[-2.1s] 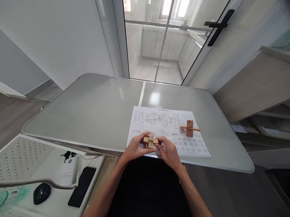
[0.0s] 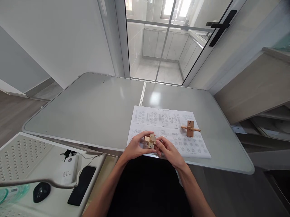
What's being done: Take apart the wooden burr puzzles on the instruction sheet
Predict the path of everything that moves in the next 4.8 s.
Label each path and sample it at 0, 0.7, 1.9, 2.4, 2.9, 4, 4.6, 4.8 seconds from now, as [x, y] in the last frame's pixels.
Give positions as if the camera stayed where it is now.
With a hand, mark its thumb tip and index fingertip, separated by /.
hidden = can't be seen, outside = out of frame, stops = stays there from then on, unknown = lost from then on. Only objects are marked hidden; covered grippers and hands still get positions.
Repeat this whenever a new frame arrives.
left hand: [156, 151]/[155, 134] [156, 151]/[154, 131] [154, 147]/[153, 134] [154, 147]/[154, 136] [154, 149]/[154, 135] [155, 147]/[154, 138] [150, 136]/[154, 136] [150, 135]/[152, 137]
right hand: [157, 140]/[156, 146] [151, 141]/[150, 135] [158, 138]/[157, 142] [156, 137]/[158, 144] [157, 141]/[156, 143] [155, 145]/[155, 138] [154, 143]/[151, 137] [153, 142]/[152, 138]

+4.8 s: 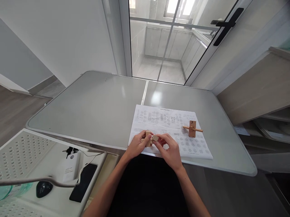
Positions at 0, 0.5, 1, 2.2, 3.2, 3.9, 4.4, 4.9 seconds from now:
light wooden burr puzzle: [151, 139] [152, 138] [154, 137] [158, 136] [157, 133] [156, 131] [155, 131] [158, 129]
left hand: [152, 134]/[154, 136] [148, 130]/[148, 135] [151, 134]/[152, 134] [157, 145]/[159, 140] [153, 136]/[150, 124] [153, 136]/[153, 127] [156, 140]/[155, 126] [161, 137]/[164, 127]
right hand: [155, 141]/[154, 137] [162, 136]/[162, 139] [161, 134]/[162, 131] [166, 134]/[163, 136] [165, 133]/[166, 129] [162, 135]/[161, 128] [163, 135]/[161, 127] [164, 135]/[163, 129]

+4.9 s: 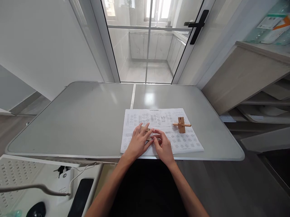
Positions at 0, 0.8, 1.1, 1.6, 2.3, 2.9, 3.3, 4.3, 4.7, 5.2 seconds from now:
light wooden burr puzzle: [148, 132] [126, 115] [126, 117] [123, 117] stops
brown wooden cross puzzle: [182, 125] [182, 125] [182, 125] [182, 125] [178, 123] [174, 123] [173, 122] [164, 124] stops
left hand: [153, 140]/[155, 130] [132, 119]/[132, 113] [132, 124]/[124, 113] [118, 129]/[115, 125] [126, 132]/[125, 128] stops
right hand: [154, 137]/[153, 131] [154, 137]/[153, 132] [155, 137]/[155, 130] [181, 132]/[183, 127] [179, 132]/[183, 125] [174, 133]/[171, 129] [173, 133]/[169, 130] [167, 133]/[163, 132] stops

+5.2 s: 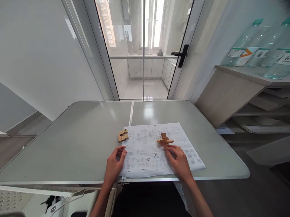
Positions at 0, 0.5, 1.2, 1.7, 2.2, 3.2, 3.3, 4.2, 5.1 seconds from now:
brown wooden cross puzzle: [164, 140] [165, 141] [165, 141] [159, 151] [152, 158] [150, 159] [149, 159] [144, 162] [144, 162]
left hand: [125, 151]/[126, 148] [125, 151]/[126, 149] [125, 151]/[126, 148] [125, 151]/[126, 149] [125, 151]/[126, 149] [154, 169]/[148, 147] [152, 170]/[148, 148] [147, 176]/[142, 149] [147, 175]/[144, 151]
right hand: [167, 151]/[164, 150] [167, 151]/[164, 150] [167, 151]/[164, 150] [165, 151]/[162, 152] [159, 154]/[156, 154] [157, 158]/[155, 154] [155, 159]/[153, 155] [153, 160]/[150, 161] [153, 160]/[150, 161]

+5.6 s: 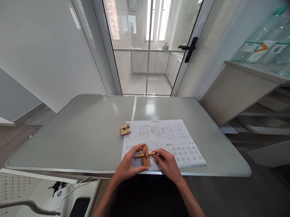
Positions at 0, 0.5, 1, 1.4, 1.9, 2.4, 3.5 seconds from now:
brown notched wooden plate: [146, 156] [146, 157] [146, 155] [127, 141] stops
left hand: [148, 169]/[146, 145] [148, 170]/[145, 145] [148, 168]/[144, 144] [132, 146]/[121, 134] [130, 144]/[119, 136] [145, 162]/[143, 148] [144, 165]/[143, 162]

